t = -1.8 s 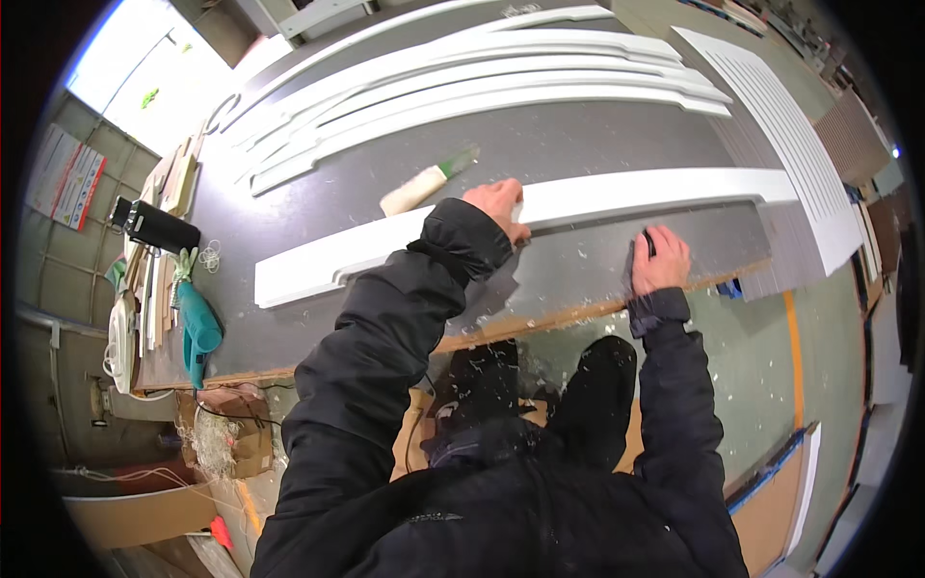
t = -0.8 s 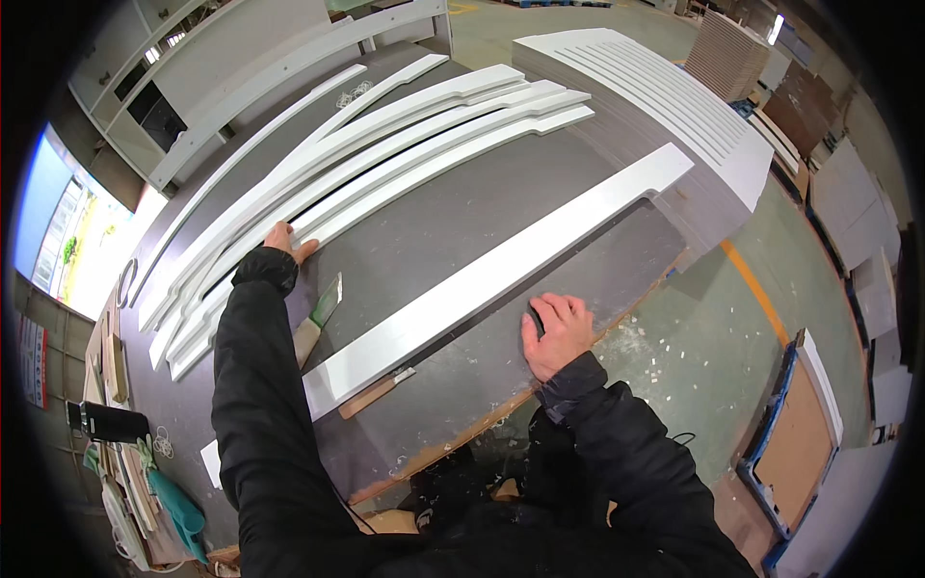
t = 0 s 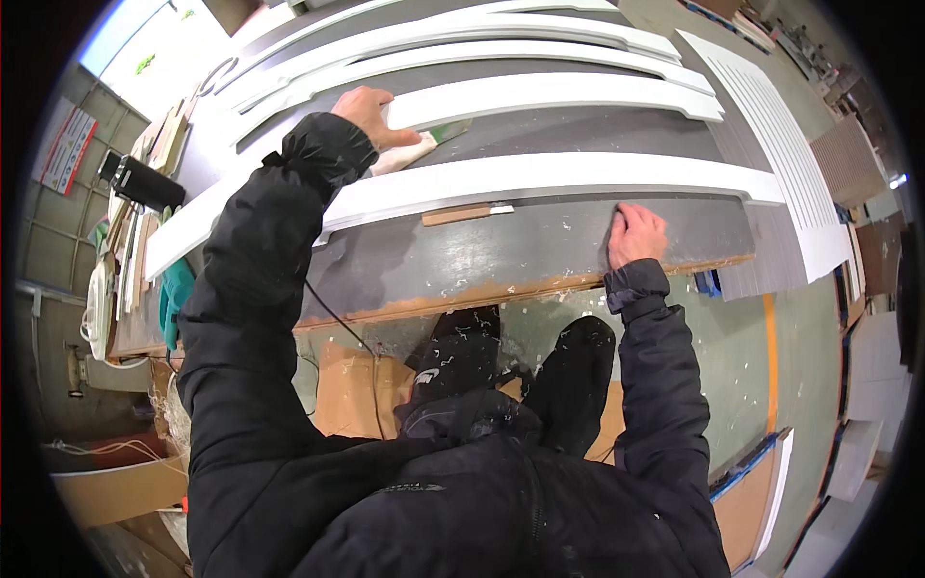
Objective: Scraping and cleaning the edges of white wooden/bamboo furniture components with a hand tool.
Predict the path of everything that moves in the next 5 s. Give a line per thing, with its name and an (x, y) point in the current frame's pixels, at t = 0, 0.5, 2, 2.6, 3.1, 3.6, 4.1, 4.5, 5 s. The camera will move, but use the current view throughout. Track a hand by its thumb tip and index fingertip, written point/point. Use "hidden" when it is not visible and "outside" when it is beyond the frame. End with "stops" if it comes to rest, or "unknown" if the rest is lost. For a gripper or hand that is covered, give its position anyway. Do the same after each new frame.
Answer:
long white notched board: (419, 108) (392, 181) (602, 250) stops
long white notched board: (601, 101) (665, 125) stops
small metal scraper blade: hidden hidden (743, 295) (753, 277) (745, 277) (671, 288) (711, 274) (769, 276) (679, 286)
flat wooden stick with white tip: (465, 214) (476, 232) hidden hidden hidden hidden hidden hidden hidden
left hand: (413, 139)/(384, 106) (355, 242)/(317, 187) (490, 284)/(506, 244) (492, 290)/(500, 248) stops
right hand: (613, 216)/(619, 208) (489, 233)/(494, 218) (737, 306)/(744, 297) (750, 289)/(756, 277) (741, 293)/(747, 278) (693, 303)/(691, 285) (704, 290)/(710, 277) (766, 279)/(770, 279) (685, 303)/(681, 286)

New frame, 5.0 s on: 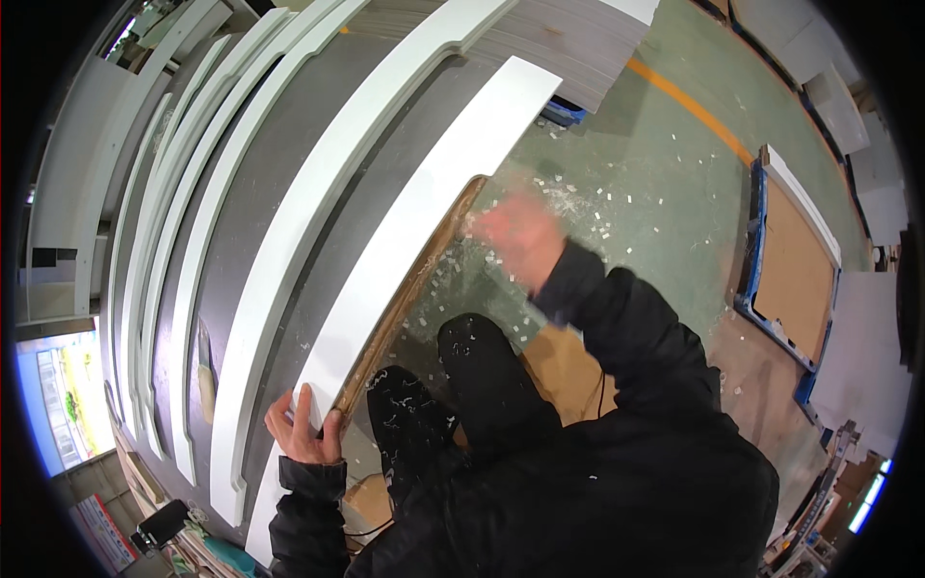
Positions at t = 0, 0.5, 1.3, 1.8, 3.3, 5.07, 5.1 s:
long white notched board: (363, 296) (361, 299) (367, 295) (371, 290) (362, 314) (356, 322) (356, 323)
small metal scraper blade: (468, 227) (468, 180) (499, 164) (441, 217) (365, 359) (341, 428) (341, 428)
left hand: (333, 415)/(303, 389) (335, 411)/(306, 384) (338, 409)/(307, 384) (339, 407)/(311, 382) (356, 421)/(321, 395) (356, 441)/(320, 407) (362, 445)/(321, 408)
right hand: (495, 233)/(469, 226) (478, 197)/(482, 176) (498, 183)/(505, 173) (462, 235)/(442, 215) (394, 364)/(364, 353) (372, 407)/(345, 405) (374, 406)/(349, 404)

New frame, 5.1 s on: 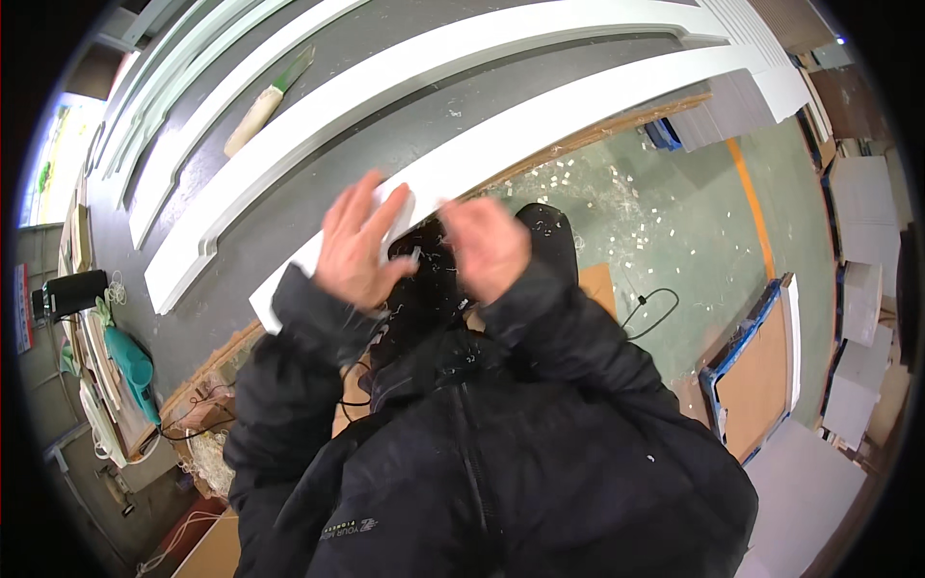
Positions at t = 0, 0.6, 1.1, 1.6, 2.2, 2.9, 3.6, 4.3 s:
long white notched board: (509, 133) (504, 135) (497, 135) (507, 125) (531, 113) (515, 119) (482, 139) (515, 119)
small metal scraper blade: (405, 229) (409, 242) (415, 224) (431, 213) (450, 201) hidden hidden hidden
left hand: (400, 268)/(402, 192) (344, 291)/(340, 231) (355, 283)/(351, 223) (367, 272)/(363, 212) (353, 281)/(351, 229) (325, 290)/(343, 230) (321, 275)/(334, 216) (315, 287)/(325, 228)
right hand: (461, 223)/(442, 202) (443, 254)/(410, 231) (444, 234)/(406, 215) (464, 238)/(417, 233) (464, 231)/(449, 201) (386, 297)/(359, 277) (392, 288)/(354, 263) (351, 342)/(316, 315)

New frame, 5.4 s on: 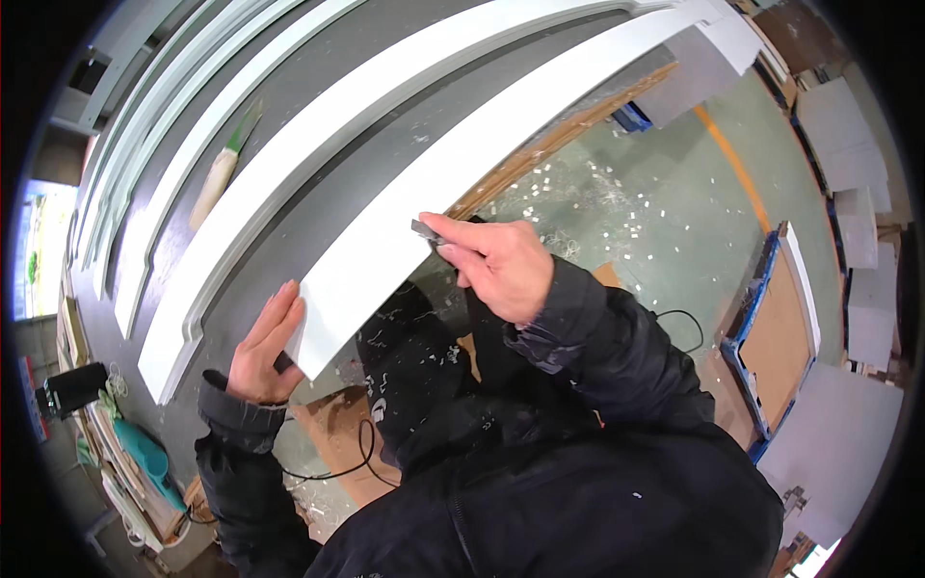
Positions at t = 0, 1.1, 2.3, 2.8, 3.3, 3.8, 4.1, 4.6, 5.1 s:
long white notched board: (506, 118) (462, 137) (460, 149) (466, 132) (485, 147) (451, 75) hidden (333, 311) (412, 201)
small metal scraper blade: (426, 233) (598, 134) (657, 63) (656, 62) (703, 99) (668, 177) (613, 242) (621, 185) (624, 143)
left hand: (304, 359)/(298, 301) (266, 421)/(237, 373) (310, 332)/(286, 320) (299, 338)/(275, 320) (306, 345)/(267, 311) (320, 398)/(316, 390) unknown
right hand: (452, 254)/(423, 222) (593, 152)/(599, 125) (648, 72)/(656, 82) (658, 72)/(665, 80) (692, 98)/(698, 111) (665, 186)/(657, 193) (588, 274)/(600, 209) (526, 137)/(547, 87) (522, 116)/(532, 90)

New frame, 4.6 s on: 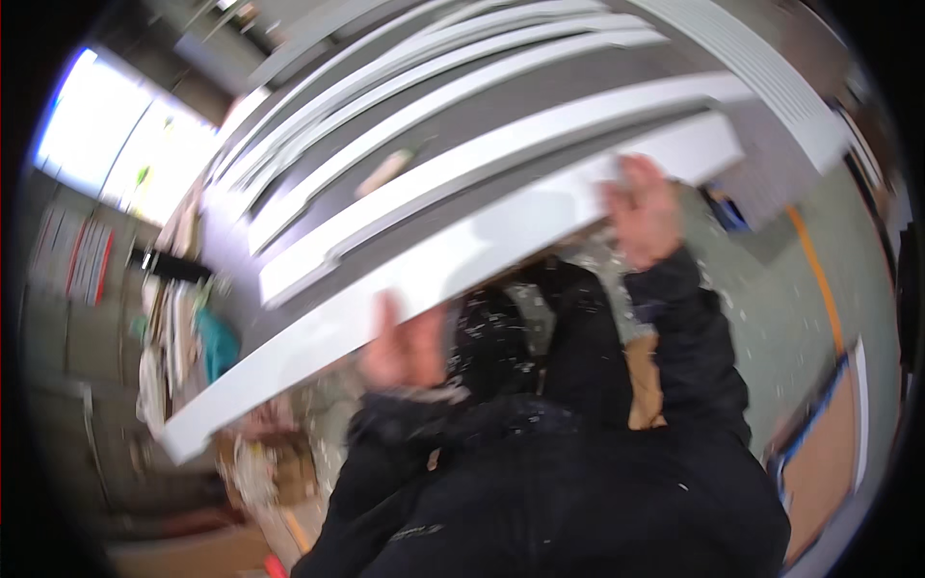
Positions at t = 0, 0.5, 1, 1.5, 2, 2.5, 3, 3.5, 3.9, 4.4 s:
long white notched board: (455, 260) (525, 227) (547, 216) (539, 222) stops
small metal scraper blade: (674, 244) (687, 216) (696, 193) (696, 183) (752, 167) (641, 220) (705, 183) (679, 195) (688, 212) (680, 199)
left hand: (375, 299)/(387, 272) (505, 269)/(495, 237) (461, 278)/(465, 244) (446, 282)/(454, 252) (445, 283)/(453, 254) (453, 285)/(459, 252) (459, 283)/(464, 249) stops
right hand: (603, 192)/(622, 160) (616, 187)/(628, 168) (700, 208)/(701, 210) (717, 187)/(716, 197) (748, 176)/(746, 187) (676, 210)/(675, 230) (688, 209)/(684, 220) (669, 211)/(675, 212) (669, 212)/(670, 212) (669, 212)/(666, 211)

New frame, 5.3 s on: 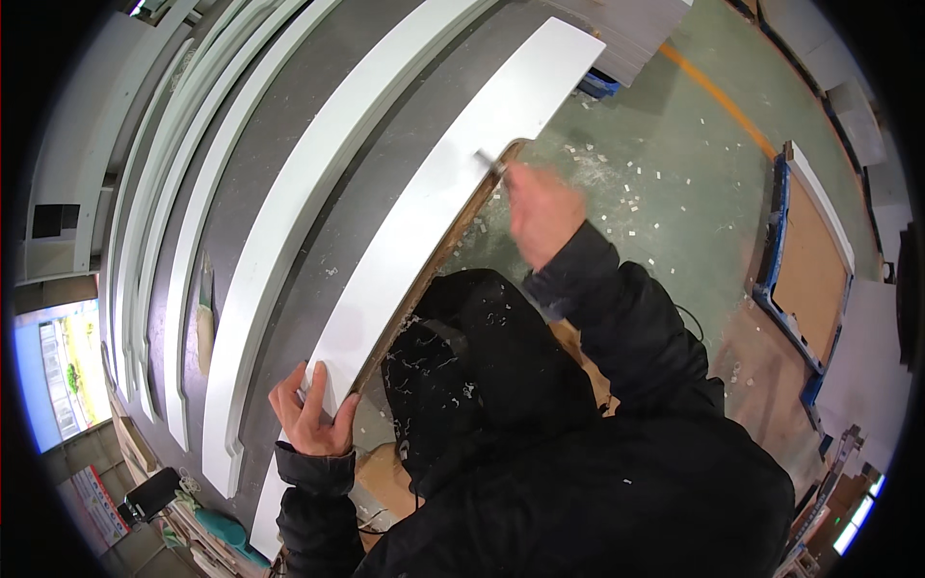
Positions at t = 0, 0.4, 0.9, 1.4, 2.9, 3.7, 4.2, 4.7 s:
long white notched board: (383, 272) (383, 265) (388, 257) (399, 251) (382, 276) (367, 301) (369, 293) (380, 265)
small metal scraper blade: (490, 162) (489, 156) (516, 116) (403, 284) (388, 313) (383, 328) (365, 382) (445, 184)
left hand: (348, 401)/(317, 365) (348, 397)/(318, 362) (344, 421)/(305, 392) (366, 402)/(327, 369) (361, 418)/(315, 387) (355, 448)/(316, 412) (356, 431)/(318, 396) (338, 448)/(308, 396)
right hand: (511, 193)/(506, 182) (508, 203)/(501, 194) (522, 127)/(522, 167) (422, 286)/(434, 286) (391, 329)/(413, 330) (383, 353)/(413, 361) (366, 394)/(403, 387) (445, 209)/(463, 238)

